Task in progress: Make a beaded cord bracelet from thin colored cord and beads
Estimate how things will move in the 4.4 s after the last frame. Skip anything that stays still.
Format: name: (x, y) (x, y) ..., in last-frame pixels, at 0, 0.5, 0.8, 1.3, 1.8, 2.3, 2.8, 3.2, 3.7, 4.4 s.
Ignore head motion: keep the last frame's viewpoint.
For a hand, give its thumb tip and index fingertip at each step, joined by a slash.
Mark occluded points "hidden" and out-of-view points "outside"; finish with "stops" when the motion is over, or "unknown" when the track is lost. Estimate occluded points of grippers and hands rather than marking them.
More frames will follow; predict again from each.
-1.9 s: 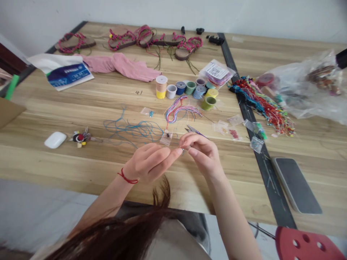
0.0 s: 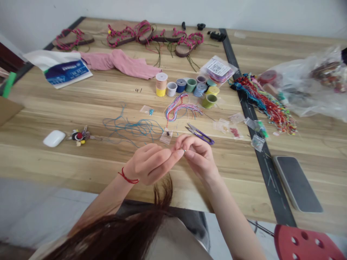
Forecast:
blue beaded cord bracelet: (184, 151) (184, 151) (184, 151) (184, 151) (184, 151) (184, 150) (173, 152) (171, 155) stops
left hand: (172, 158)/(179, 153) (172, 158)/(179, 153) (173, 158)/(180, 152) (173, 156)/(180, 153) (172, 159)/(180, 153) (173, 158)/(182, 154) (183, 154)/(183, 153) (186, 162)/(184, 159) (187, 165)/(183, 161) (186, 166)/(182, 162)
right hand: (184, 152)/(184, 153) (184, 153)/(184, 152) (184, 153)/(184, 153) (186, 153)/(185, 153) (185, 153)/(185, 153) (187, 153)/(185, 149) (188, 150)/(187, 150) (188, 160)/(188, 159) (188, 164)/(188, 163) (187, 164)/(188, 163)

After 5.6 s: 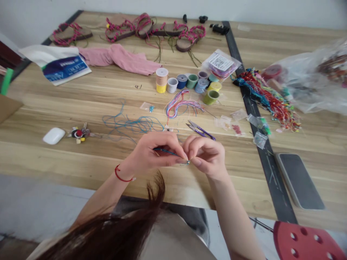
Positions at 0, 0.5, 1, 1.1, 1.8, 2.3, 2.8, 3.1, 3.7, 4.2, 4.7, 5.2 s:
blue beaded cord bracelet: (172, 153) (172, 152) (173, 151) (173, 151) (172, 150) (172, 150) (172, 150) (172, 150) (150, 129) (158, 132) (166, 133) (174, 133)
left hand: (187, 162)/(184, 160) (188, 162)/(184, 158) (189, 162)/(183, 158) (188, 161)/(184, 158) (188, 160)/(184, 157) (188, 160)/(184, 157) (187, 161)/(183, 157) (186, 159)/(183, 157) (153, 118)/(151, 118) (159, 118)/(158, 121) (167, 127)/(167, 127) (171, 136)/(174, 133)
right hand: (190, 160)/(191, 160) (189, 162)/(189, 158) (188, 159)/(189, 159) (188, 157)/(190, 157) (189, 160)/(189, 156) (189, 157)/(188, 157) (191, 156)/(189, 156) (191, 155)/(190, 155) (202, 127)/(201, 128) (163, 154)/(162, 140) (179, 143)/(174, 142) (193, 145)/(184, 132)

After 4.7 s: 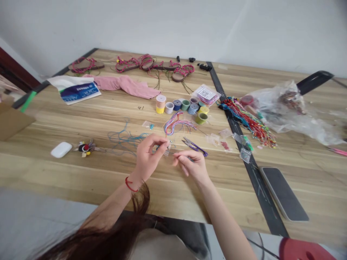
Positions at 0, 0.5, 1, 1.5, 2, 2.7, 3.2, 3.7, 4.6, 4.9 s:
blue beaded cord bracelet: (166, 148) (173, 148) (172, 148) (173, 149) (177, 149) (178, 150) (177, 149) (178, 151) (179, 155) (180, 157)
left hand: (168, 143)/(168, 143) (171, 151)/(173, 148) (170, 148)/(173, 147) (174, 151)/(174, 151) (176, 149)/(175, 152) (179, 151)/(177, 152) (177, 150)/(177, 151) (177, 151)/(178, 151) (179, 152)/(177, 153) (181, 155)/(180, 156)
right hand: (177, 157)/(172, 156) (188, 158)/(181, 147) (185, 152)/(180, 150) (177, 156)/(180, 153) (174, 157)/(177, 155) (176, 156)/(180, 155) (178, 155)/(186, 148) (181, 151)/(183, 150) (209, 140)/(206, 142) (204, 142)/(201, 144)

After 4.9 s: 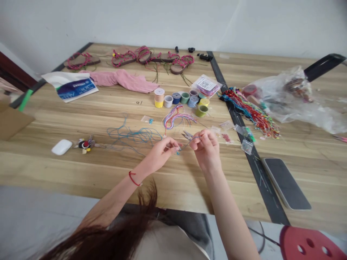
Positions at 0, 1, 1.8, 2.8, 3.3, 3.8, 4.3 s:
blue beaded cord bracelet: (179, 150) (185, 150) (177, 145) stops
left hand: (180, 148)/(179, 149) (185, 150)/(180, 151) (177, 140)/(173, 141) (176, 140)/(173, 141) (176, 141)/(175, 142) stops
right hand: (203, 134)/(200, 136) (188, 135)/(189, 133) (196, 133)/(186, 143) (176, 143)/(178, 141) (177, 142)/(178, 143) stops

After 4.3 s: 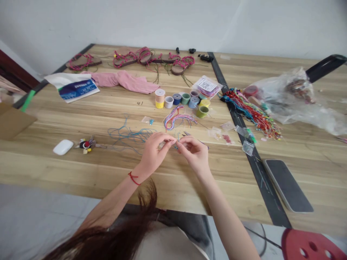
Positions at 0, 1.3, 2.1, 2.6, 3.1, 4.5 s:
left hand: (175, 141)/(177, 142) (174, 140)/(173, 141) (174, 140)/(174, 143) (174, 140)/(171, 144) (175, 139)/(172, 146) (178, 144)/(172, 148)
right hand: (177, 143)/(178, 145) (175, 145)/(177, 144) (175, 145)/(177, 146) (175, 145)/(177, 146) (176, 147)/(175, 149) (174, 151)/(180, 153)

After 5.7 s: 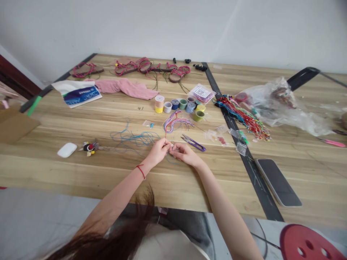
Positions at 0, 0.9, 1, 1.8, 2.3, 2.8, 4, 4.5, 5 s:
blue beaded cord bracelet: (170, 151) (170, 152) (170, 152) (170, 149) (171, 149) (173, 151) hidden (208, 163) (207, 162)
left hand: (172, 145)/(170, 148) (170, 147)/(171, 149) (169, 146)/(171, 149) (172, 140)/(170, 142) (165, 137)/(170, 136) (169, 145)/(174, 144) unknown
right hand: (169, 154)/(173, 154) (171, 154)/(172, 154) (170, 154)/(173, 153) (170, 149)/(173, 150) (172, 147)/(175, 148) (171, 147)/(173, 148) (141, 182)/(132, 182) (114, 216)/(113, 209) unknown

